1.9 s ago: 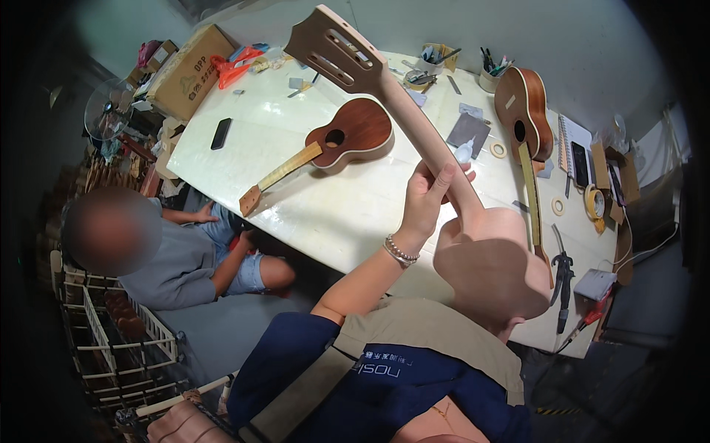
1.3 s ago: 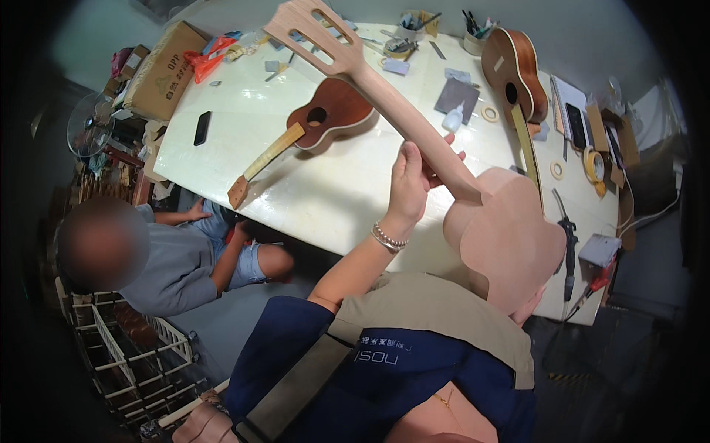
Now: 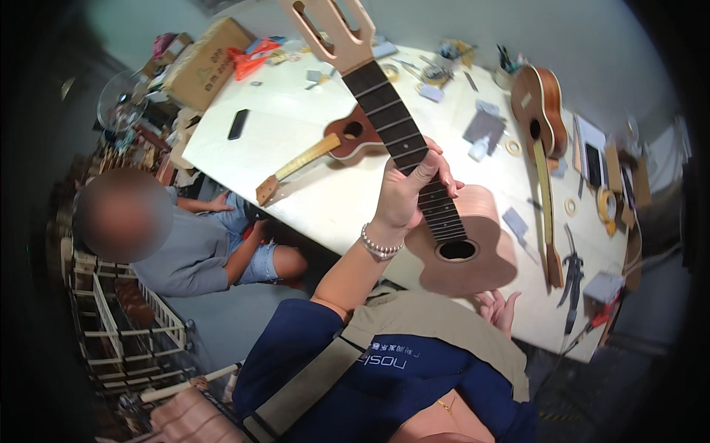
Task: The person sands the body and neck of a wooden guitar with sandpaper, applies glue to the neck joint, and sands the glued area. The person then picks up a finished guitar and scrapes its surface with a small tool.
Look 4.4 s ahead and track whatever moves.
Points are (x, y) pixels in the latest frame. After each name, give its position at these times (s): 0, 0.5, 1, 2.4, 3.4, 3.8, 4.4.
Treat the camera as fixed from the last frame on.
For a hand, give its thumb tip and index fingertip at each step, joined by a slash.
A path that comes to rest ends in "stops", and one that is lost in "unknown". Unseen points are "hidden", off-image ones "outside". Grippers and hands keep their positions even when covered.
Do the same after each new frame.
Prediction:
unfinished pale wooden guitar: (447, 221) (334, 259) (334, 360) (287, 406) (329, 381) (317, 392) (314, 399)
left hand: (429, 156)/(437, 151) (321, 201)/(326, 194) (218, 372)/(281, 359) (240, 386)/(244, 379) (324, 397)/(328, 402) (306, 414)/(313, 415) (300, 425)/(309, 426)
right hand: (520, 292)/(488, 284) (497, 248)/(459, 254) (477, 236)/(448, 256) (383, 267)/(379, 289) (362, 311)/(372, 322) (356, 326)/(369, 331) (358, 335)/(373, 339)

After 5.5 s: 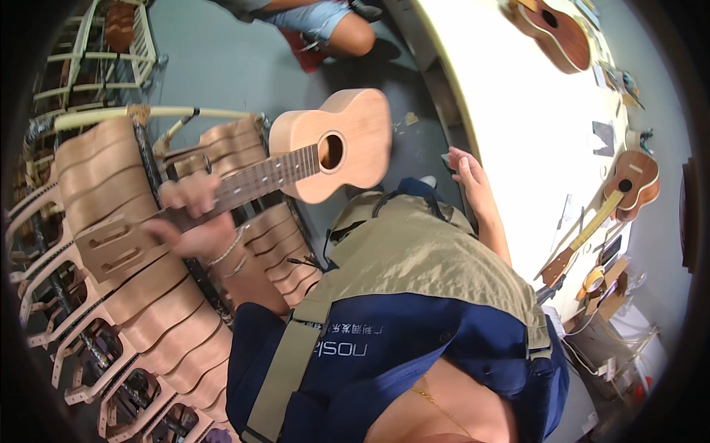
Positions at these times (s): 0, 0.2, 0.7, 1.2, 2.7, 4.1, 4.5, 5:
unfinished pale wooden guitar: (308, 161) (424, 158) (532, 147) (534, 93) (603, 158) (573, 136) (572, 127) (572, 128)
thin metal scraper blade: (558, 235) (558, 235) (558, 235) (558, 235) (621, 178) hidden (560, 239) (560, 239)
left hand: (144, 228)/(179, 207) (130, 193)/(175, 175) (484, 34)/(512, 60) outside (660, 148)/(650, 150) (604, 51)/(600, 64) (557, 28)/(562, 44) (541, 26)/(548, 40)
right hand: (463, 156)/(451, 148) (534, 166)/(511, 146) (567, 234)/(563, 207) (548, 209)/(544, 203) (617, 198)/(624, 198) (554, 261)/(551, 227) (570, 256)/(567, 222) (591, 254)/(582, 218)

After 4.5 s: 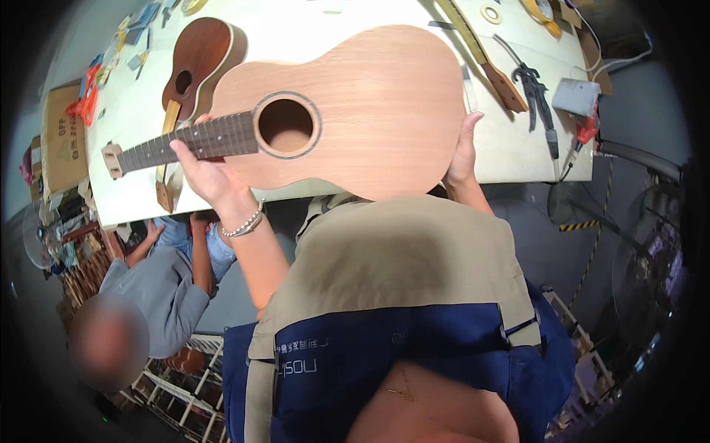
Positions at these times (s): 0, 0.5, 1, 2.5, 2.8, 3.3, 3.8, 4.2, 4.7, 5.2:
unfinished pale wooden guitar: (283, 124) (287, 119) (280, 131) (276, 155) (290, 152) (297, 89) (295, 99) (251, 135) (281, 135) (302, 130)
gray sandpaper block: (432, 54) (432, 54) (432, 54) (432, 54) (432, 54) (432, 54) (432, 54) (432, 54) (417, 59) (354, 94)
left hand: (173, 146)/(191, 124) (183, 143)/(198, 118) (165, 162)/(178, 137) (160, 153)/(183, 128) (176, 146)/(190, 125) (185, 144)/(143, 101) (188, 179)/(142, 126) (149, 182)/(153, 143) (253, 52)/(253, 43) (288, 60)/(301, 64)
right hand: (482, 112)/(438, 87) (483, 92)/(433, 67) (511, 107)/(448, 52) (466, 95)/(433, 105) (462, 104)/(434, 115) (414, 119)/(420, 93) (407, 130)/(416, 100) (397, 154)/(408, 108) (422, 68)/(424, 50) (344, 97)/(329, 84)

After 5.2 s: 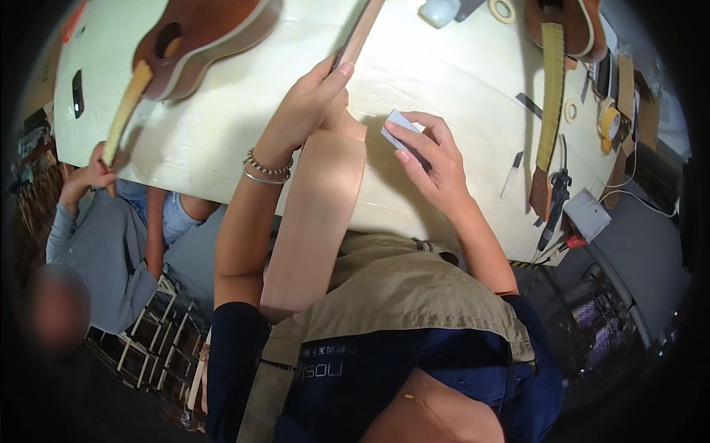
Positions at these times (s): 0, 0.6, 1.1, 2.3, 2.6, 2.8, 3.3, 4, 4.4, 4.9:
gray sandpaper block: (402, 131) (370, 126) (363, 124) (452, 65) stops
small white glue bottle: (440, 10) (440, 10) (440, 10) (408, 117) (402, 145) stops
left hand: (349, 65)/(355, 66) (344, 63)/(345, 64) (341, 74)/(341, 65) (329, 65)/(340, 63) (332, 62)/(341, 63) (331, 60)/(343, 71) stops
right hand: (399, 152)/(390, 129) (381, 145)/(360, 129) (372, 150)/(353, 134) (406, 124)/(403, 111) (399, 150)/(397, 133) (400, 151)/(397, 133) (399, 154)/(396, 133) (401, 154)/(402, 131) stops

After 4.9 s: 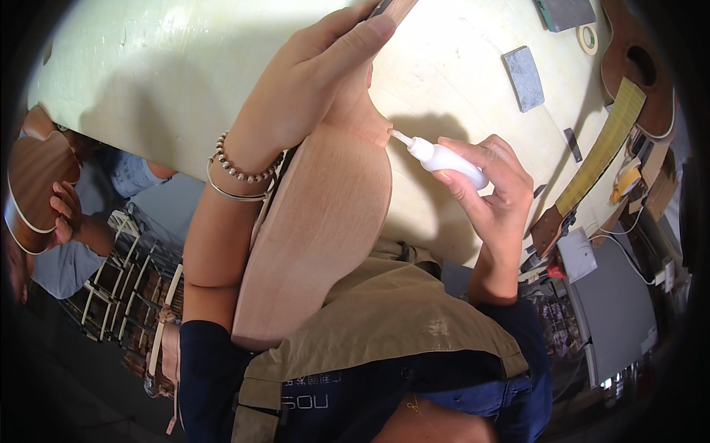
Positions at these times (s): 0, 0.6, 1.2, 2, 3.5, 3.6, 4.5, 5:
gray sandpaper block: (522, 79) (522, 79) (522, 79) (522, 79) (459, 117) (444, 115) (398, 150) (404, 140)
small white glue bottle: (444, 161) (444, 161) (445, 159) (443, 155) hidden hidden (564, 14) (564, 14)
left hand: (389, 16)/(390, 34) (392, 14)/(393, 40) (390, 19)/(390, 42) (386, 14)/(390, 41) (347, 21)/(352, 62) (347, 21)/(353, 62) (374, 20)/(377, 34) (377, 24)/(379, 25)
right hand: (437, 172)/(449, 141) (439, 174)/(451, 141) (438, 174)/(452, 140) (436, 172)/(450, 140) (446, 124)/(440, 97) (432, 122)/(416, 103) (407, 167)/(395, 146) (408, 166)/(383, 135)

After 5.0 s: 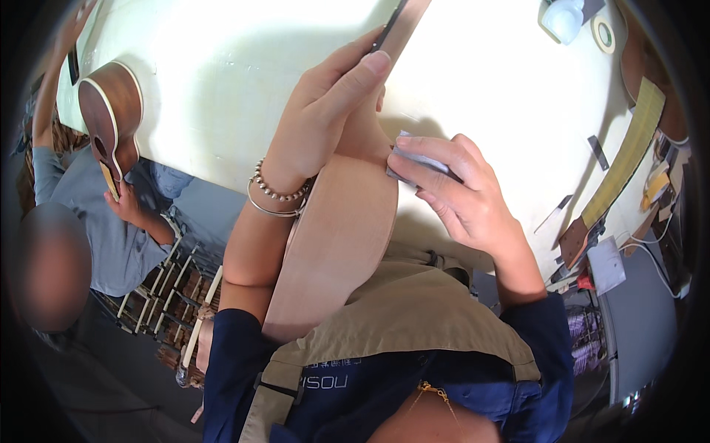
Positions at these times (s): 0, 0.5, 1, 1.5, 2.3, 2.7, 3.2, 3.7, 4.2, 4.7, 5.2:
unfinished pale wooden guitar: (355, 183) (369, 191) (378, 181) (380, 177) (383, 177) (381, 176) (379, 176) (383, 178) (373, 183) (358, 186) (361, 189)
gray sandpaper block: (419, 163) (426, 168) (455, 164) (430, 149) (430, 150) (428, 160) (429, 157) (432, 158) (463, 177) (406, 138) (440, 160)
left hand: (384, 55)/(392, 49) (406, 62)/(410, 43) (412, 59)/(410, 37) (414, 60)/(416, 39) (414, 58)/(424, 47) (417, 59)/(424, 48) (417, 62)/(424, 57) (420, 63)/(426, 49) (412, 67)/(419, 67) (389, 63)/(400, 65) (395, 63)/(402, 58)
right hand: (428, 183)/(401, 158) (452, 172)/(409, 147) (473, 168)/(435, 142) (455, 163)/(415, 142) (457, 156)/(416, 134) (456, 156)/(419, 136) (457, 156)/(419, 134) (455, 153)/(423, 136) (477, 167)/(456, 150) (413, 175)/(396, 156) (432, 180)/(424, 162)

